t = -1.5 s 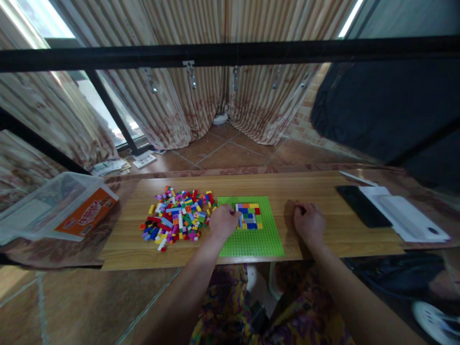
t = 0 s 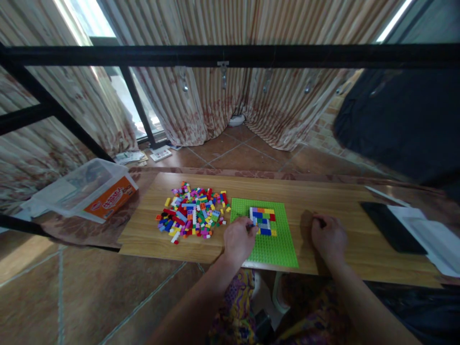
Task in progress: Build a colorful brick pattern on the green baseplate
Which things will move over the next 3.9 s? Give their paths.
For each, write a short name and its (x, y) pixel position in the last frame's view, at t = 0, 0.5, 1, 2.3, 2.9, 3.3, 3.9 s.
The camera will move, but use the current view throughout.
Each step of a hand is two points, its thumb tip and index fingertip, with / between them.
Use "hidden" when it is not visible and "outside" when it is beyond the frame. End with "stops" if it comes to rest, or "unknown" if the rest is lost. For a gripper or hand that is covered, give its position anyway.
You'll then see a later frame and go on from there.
long white brick: (175, 237) (175, 237) hidden (182, 235) (189, 229) (195, 218) (236, 225)
left hand: (255, 228)/(254, 227) (234, 228)/(237, 226) (174, 231)/(172, 227) (182, 238)/(182, 230) (194, 231)/(193, 230) (198, 219)/(199, 216) (233, 226)/(240, 224)

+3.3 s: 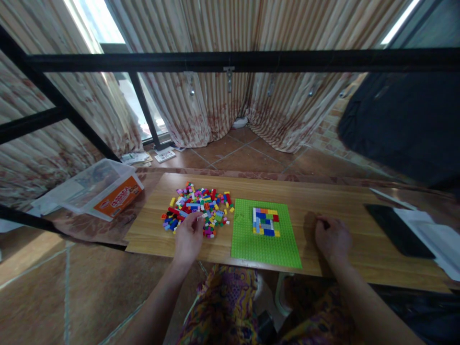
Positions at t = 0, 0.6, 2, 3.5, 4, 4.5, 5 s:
green baseplate: (264, 231) (264, 231) (264, 231) (266, 230) (267, 240) (258, 234) (258, 234)
long white brick: (200, 218) (240, 225) (258, 224) (259, 224) (265, 221) stops
left hand: (202, 219)/(204, 216) (237, 225)/(243, 224) (253, 231)/(259, 225) (259, 232)/(257, 221) (261, 231)/(267, 220) (252, 226)/(263, 217) (252, 210)/(263, 208)

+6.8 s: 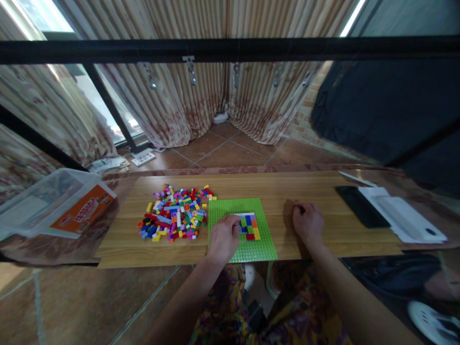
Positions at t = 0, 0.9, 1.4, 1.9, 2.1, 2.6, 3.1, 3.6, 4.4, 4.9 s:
green baseplate: (240, 229) (240, 229) (240, 229) (253, 232) (260, 227) (242, 208) (236, 214) (241, 216) stops
green brick: (242, 222) (243, 213) (243, 207) stops
left hand: (236, 227)/(242, 222) (241, 233)/(247, 227) (237, 234)/(242, 221) (256, 245)/(249, 218) (264, 238)/(255, 212) (244, 218)/(239, 196) (238, 226)/(232, 204) (241, 227)/(234, 199) (222, 218)/(218, 199) (204, 191)/(201, 189)

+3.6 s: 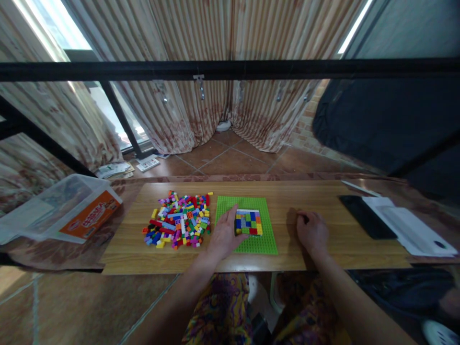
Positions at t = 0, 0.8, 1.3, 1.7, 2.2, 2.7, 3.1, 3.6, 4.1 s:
long red brick: hidden hidden hidden hidden (207, 204) (198, 213) (216, 218) (237, 213) (242, 218)
left hand: (245, 235)/(238, 207) (226, 226)/(223, 207) (209, 198)/(205, 196) (208, 198)/(205, 198) (207, 204)/(210, 205) (200, 212)/(202, 211) (212, 210)/(213, 212) (240, 211)/(240, 214) (244, 218)/(243, 215)

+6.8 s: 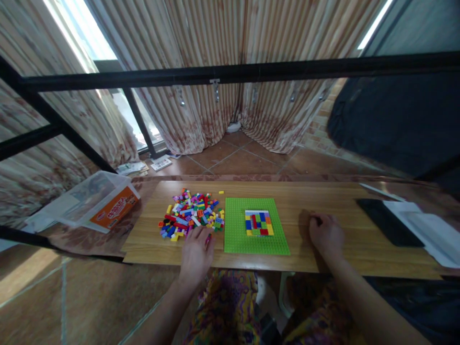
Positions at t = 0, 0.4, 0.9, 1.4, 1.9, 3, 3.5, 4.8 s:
pale gray-blue brick: hidden hidden hidden hidden (214, 208) (256, 222) (258, 226) (257, 227)
left hand: (211, 237)/(215, 232) (216, 229)/(220, 223) (218, 227)/(220, 223) (218, 216)/(221, 216) (221, 215)/(223, 214) (258, 225)/(264, 228) (262, 229)/(268, 228) (260, 227)/(264, 228)

